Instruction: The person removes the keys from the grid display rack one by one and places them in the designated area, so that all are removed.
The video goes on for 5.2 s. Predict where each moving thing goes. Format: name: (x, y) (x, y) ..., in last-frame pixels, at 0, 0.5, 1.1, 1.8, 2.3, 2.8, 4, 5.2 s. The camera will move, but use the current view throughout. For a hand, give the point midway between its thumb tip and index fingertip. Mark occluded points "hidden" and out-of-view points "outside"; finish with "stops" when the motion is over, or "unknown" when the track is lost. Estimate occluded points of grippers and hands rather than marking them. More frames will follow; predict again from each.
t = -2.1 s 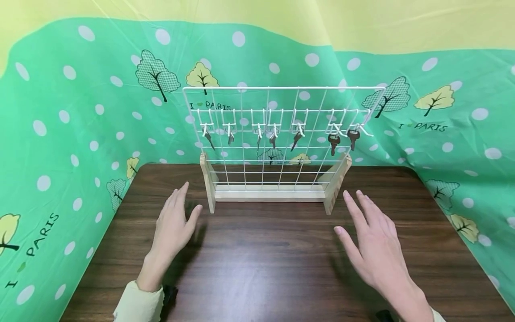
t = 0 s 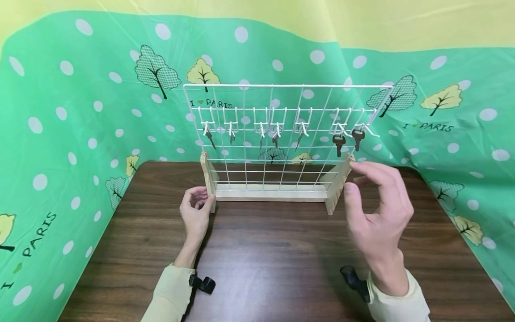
silver metal key: (358, 138) (358, 138) (358, 138) (358, 138) (356, 140) (354, 142) (355, 145) (372, 153)
right hand: (363, 170) (382, 149) (400, 135) (379, 133) (375, 130) (374, 131) (373, 134) (390, 140)

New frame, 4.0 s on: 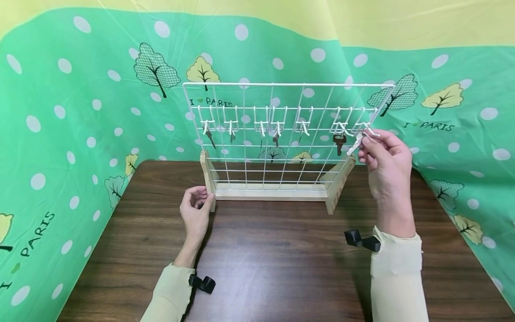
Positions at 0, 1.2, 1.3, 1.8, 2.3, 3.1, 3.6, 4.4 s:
silver metal key: (356, 144) (374, 152) (374, 153) (362, 170) (340, 192) (325, 213) (322, 222) (322, 228)
right hand: (374, 133) (391, 139) (392, 141) (379, 159) (355, 182) (337, 205) (333, 214) (332, 219)

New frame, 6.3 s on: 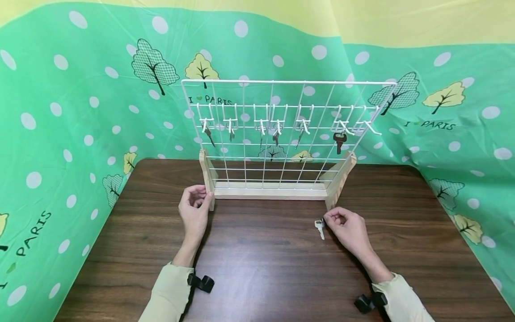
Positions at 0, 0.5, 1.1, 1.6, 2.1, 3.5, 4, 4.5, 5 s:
right hand: (335, 219) (334, 216) (337, 208) (344, 199) (352, 182) (354, 138) (354, 134) (353, 137) (356, 138)

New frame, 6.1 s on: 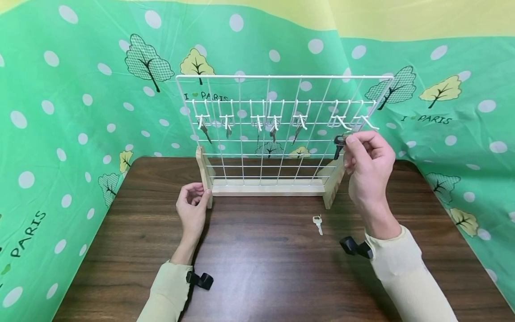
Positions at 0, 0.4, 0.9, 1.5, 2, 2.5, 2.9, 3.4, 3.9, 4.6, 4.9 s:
silver metal key: (339, 145) (335, 153) (332, 164) (326, 176) (321, 189) (318, 199) (316, 206) (314, 210) (311, 215) (308, 221) (308, 223)
right hand: (357, 139) (351, 147) (348, 158) (342, 171) (336, 185) (332, 194) (329, 201) (327, 206) (324, 211) (322, 215) (321, 216)

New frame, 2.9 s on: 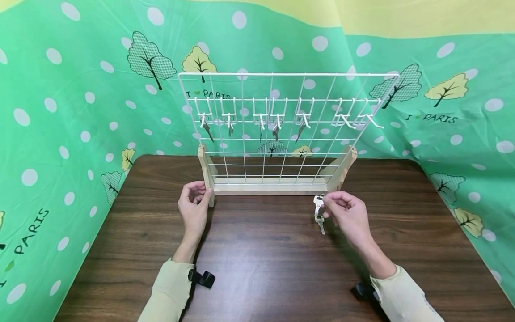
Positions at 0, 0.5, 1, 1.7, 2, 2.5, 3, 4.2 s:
silver metal key: (318, 205) (316, 209) (313, 215) (310, 220) (310, 222) stops
right hand: (332, 201) (330, 206) (327, 210) (325, 215) stops

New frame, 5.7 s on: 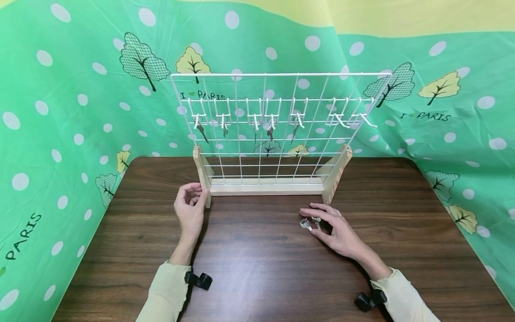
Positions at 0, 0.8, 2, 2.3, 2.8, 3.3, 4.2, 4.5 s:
right hand: (315, 223) (313, 222) (317, 216) (320, 214) (321, 210) (320, 206) (316, 180) (313, 169)

